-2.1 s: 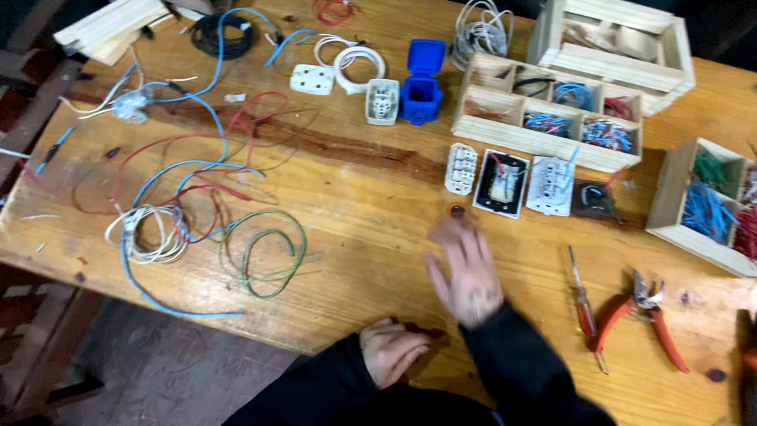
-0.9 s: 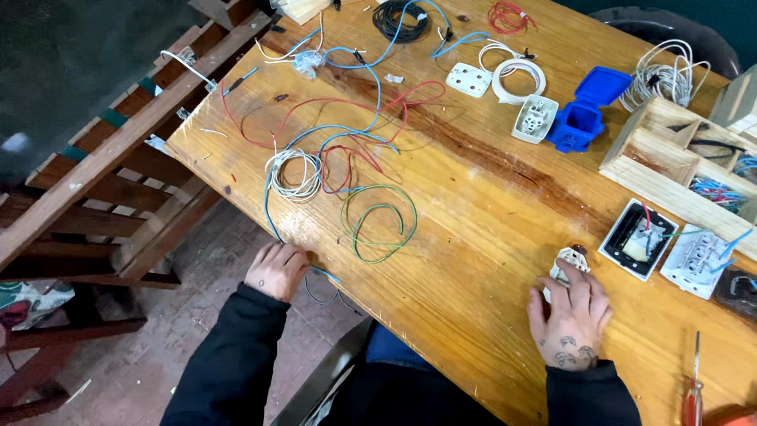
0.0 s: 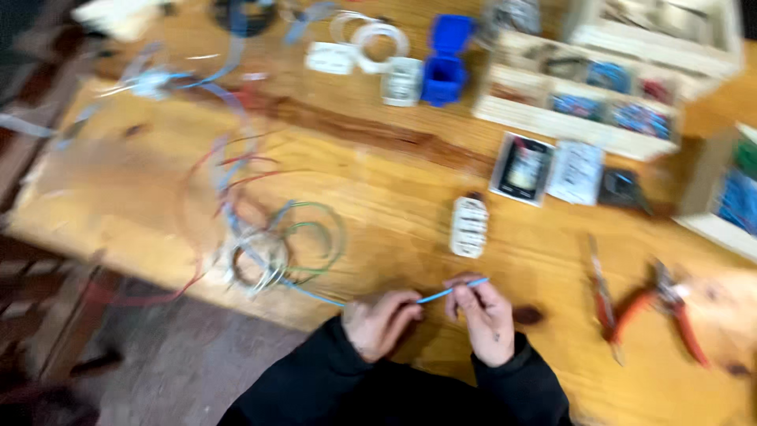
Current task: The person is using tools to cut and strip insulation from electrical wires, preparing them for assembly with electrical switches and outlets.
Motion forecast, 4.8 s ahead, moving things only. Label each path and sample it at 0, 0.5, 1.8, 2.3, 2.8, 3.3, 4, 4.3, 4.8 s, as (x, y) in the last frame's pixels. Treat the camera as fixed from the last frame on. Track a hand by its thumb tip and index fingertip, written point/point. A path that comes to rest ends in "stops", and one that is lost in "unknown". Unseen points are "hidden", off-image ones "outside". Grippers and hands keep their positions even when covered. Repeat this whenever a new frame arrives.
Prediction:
long blue wire: (242, 240) (283, 224) (264, 225) (254, 220) (250, 222) (247, 229) (244, 228) (240, 227) (203, 226)
orange and grey pliers: outside outside (610, 323) (465, 311) (446, 315) (446, 301) (464, 320) (469, 302) (457, 295)
coil of white wire: (258, 257) (292, 274) (263, 259) stops
looped green wire: (307, 240) (324, 238) (307, 240) stops
long red wire: (225, 189) (254, 164) (232, 176) stops
left hand: (416, 310)/(418, 299) (426, 311)/(434, 296) (415, 294)/(421, 282) (425, 295)/(424, 293) (421, 301)/(409, 319) (420, 298)/(419, 309) (431, 323)/(429, 321) (432, 312)/(429, 308) (443, 283)/(436, 244)
right hand: (460, 290)/(450, 287) (499, 291)/(493, 274) (602, 397)/(565, 339) (480, 377)/(461, 331) (469, 376)/(458, 364) (461, 361)/(439, 339) (464, 315)/(468, 300) (470, 302)/(470, 287) (457, 305)/(462, 282)

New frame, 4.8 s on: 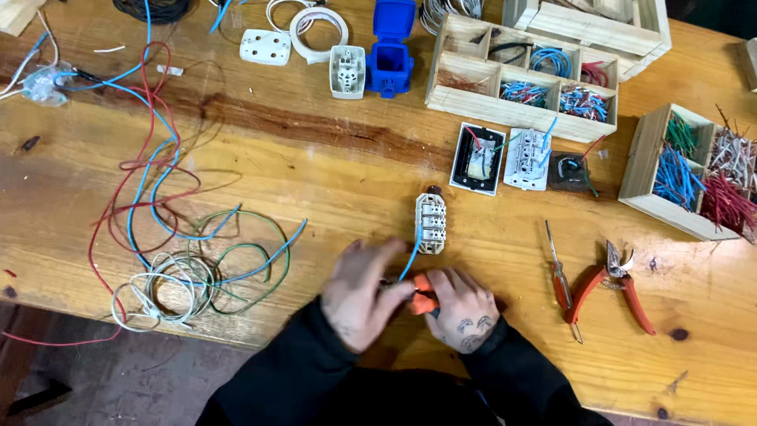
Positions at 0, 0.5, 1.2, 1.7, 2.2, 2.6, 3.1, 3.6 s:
short blue wire piece: (413, 256) (374, 253) (437, 294) (436, 300) (442, 282) (451, 267) (459, 276) (454, 286)
orange and grey pliers: (423, 296) (585, 348) (704, 325) (714, 326) stops
orange-handled pruning shears: (614, 278) (614, 278) (614, 278) (606, 280) (625, 324) (480, 297) (479, 300) (474, 296)
left hand: (409, 286)/(398, 247) (380, 268)/(388, 241) (435, 301)/(447, 301) (434, 307)/(441, 310) (441, 290)/(449, 290) (452, 280)/(453, 273) (450, 289)/(460, 271) (453, 298)/(459, 281)
right hand: (425, 302)/(428, 278) (576, 350)/(577, 352) (673, 330)/(726, 324) (566, 300)/(617, 284) (597, 333)/(608, 295) (471, 302)/(486, 257) (467, 297)/(479, 260) (460, 282)/(479, 273)

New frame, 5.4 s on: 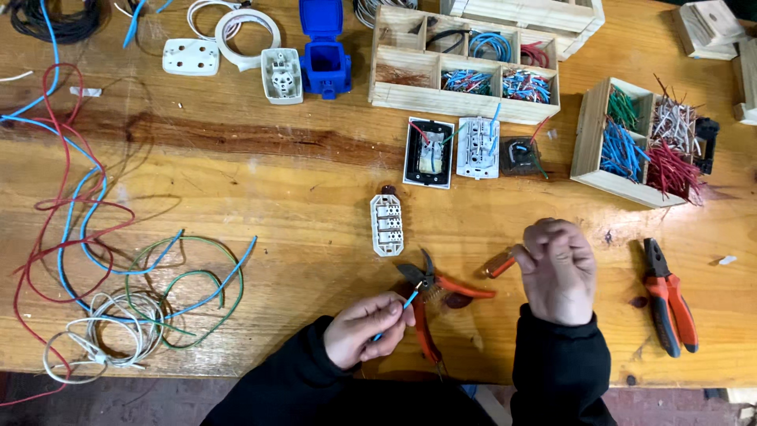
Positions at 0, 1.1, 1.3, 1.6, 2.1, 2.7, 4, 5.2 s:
short blue wire piece: (397, 314) (397, 290) (397, 289) (397, 287) (383, 276) (395, 269) (405, 281) (407, 285)
orange-handled pruning shears: (431, 290) (431, 290) (431, 290) (431, 290) (429, 297) (425, 289) (439, 289) (432, 270)
left hand: (398, 306)/(412, 326) (397, 297)/(413, 298) (397, 294)/(415, 294) (390, 294)/(406, 293) (380, 284)/(390, 281) (395, 283)/(395, 268) (404, 290)/(409, 276) (399, 297)/(407, 285)
right hand: (557, 239)/(550, 235) (567, 201)/(545, 223) unknown

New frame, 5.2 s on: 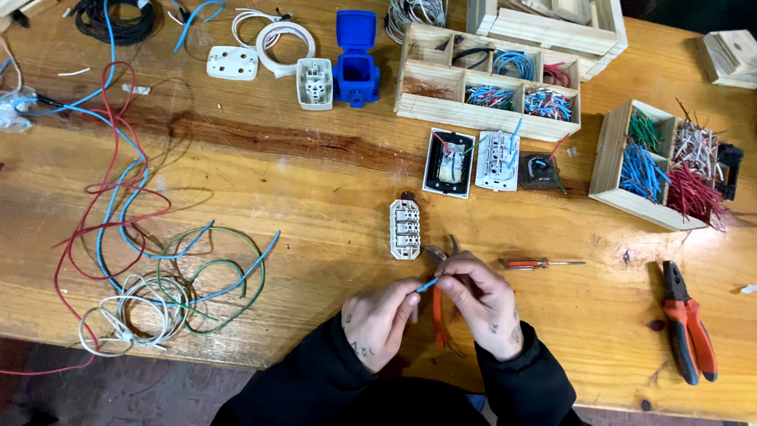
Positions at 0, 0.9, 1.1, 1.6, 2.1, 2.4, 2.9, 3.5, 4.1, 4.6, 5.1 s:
short blue wire piece: (422, 288) (419, 321) (427, 314) (411, 328) (409, 308) (396, 285) (401, 282) (397, 275) (411, 288) (403, 292) (403, 301)
left hand: (414, 298)/(422, 288) (415, 324)/(429, 334) (418, 323)/(431, 330) (406, 336)/(416, 350) (405, 313)/(418, 312) (392, 292)/(401, 289) (396, 293)/(404, 289) (353, 286)/(381, 261) (379, 293)/(376, 323) (401, 303)/(384, 308) (405, 313)/(418, 324)
right hand: (444, 281)/(441, 276) (453, 292)/(445, 295) (455, 289)/(446, 291) (561, 236)/(553, 238) (531, 239)/(526, 236) (563, 147)/(568, 147) (424, 272)/(418, 262) (438, 264)/(429, 264) (450, 275)/(447, 284) (430, 280)/(425, 286) (422, 294)/(412, 290)

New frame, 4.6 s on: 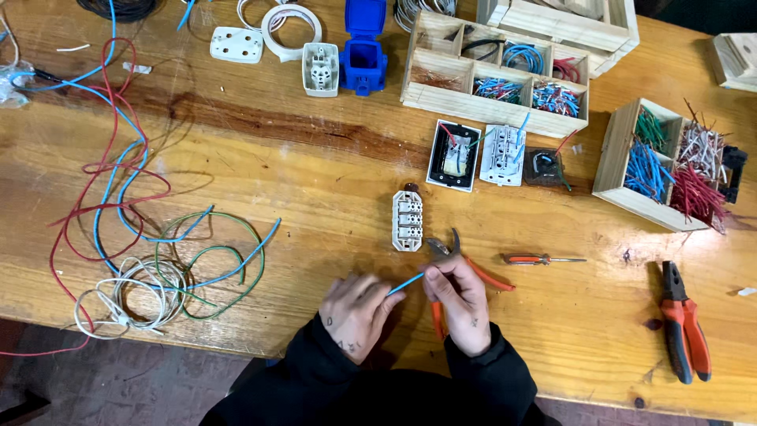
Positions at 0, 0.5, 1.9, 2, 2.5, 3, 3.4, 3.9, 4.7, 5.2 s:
short blue wire piece: (405, 284) (404, 293) (374, 301) (365, 304) (363, 300) (372, 295) (374, 293) (371, 291) (357, 266) (362, 267)
orange and grey pliers: (679, 314) (679, 314) (438, 375) (424, 374) (435, 358) (440, 349) (440, 350) (439, 351) (394, 355) (388, 363)
left hand: (402, 296)/(385, 300) (406, 305)/(418, 317) (363, 292)/(374, 297) (352, 294)/(367, 298) (354, 283)/(365, 295) (363, 281)/(375, 293) (370, 282)/(379, 293) (366, 278)/(376, 290) (354, 261)/(368, 276) (358, 258)/(372, 271)
right hand: (432, 273)/(427, 279) (423, 286)/(413, 282) (471, 414)/(430, 379) (457, 410)/(418, 381) (459, 391)/(422, 368) (460, 378)/(429, 363) (458, 380)/(428, 362) (451, 378)/(432, 365) (378, 384)/(385, 389) (372, 390)/(373, 384)

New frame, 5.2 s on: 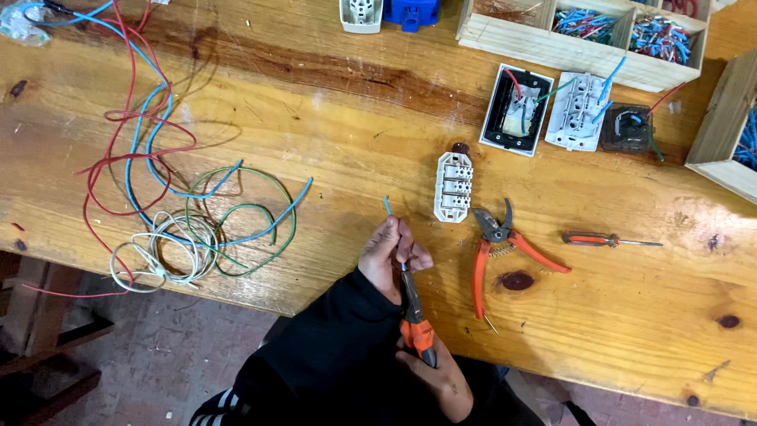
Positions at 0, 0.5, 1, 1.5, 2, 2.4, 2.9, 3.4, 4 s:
short blue wire piece: (395, 230) (396, 227) (396, 225) (396, 223) (398, 244) (401, 251) (380, 241) (391, 261) (394, 248)
orange and grey pliers: (418, 330) (421, 328) (419, 325) (419, 327) (424, 352) (436, 343) stops
left hand: (391, 219)/(406, 234) (394, 218)/(408, 227) (392, 214)/(407, 222) (392, 212)/(407, 220) (397, 237)/(408, 265) (403, 254)/(420, 279) (384, 246)/(405, 259) (389, 265)/(415, 275) (387, 246)/(409, 271)
right hand: (399, 353)/(400, 346) (400, 351)/(403, 351) (399, 350)/(401, 348) (397, 349)/(401, 347) (410, 371)/(398, 339) (430, 363)/(407, 352) (437, 371)/(406, 337) (447, 383)/(406, 338) (444, 381)/(404, 343)

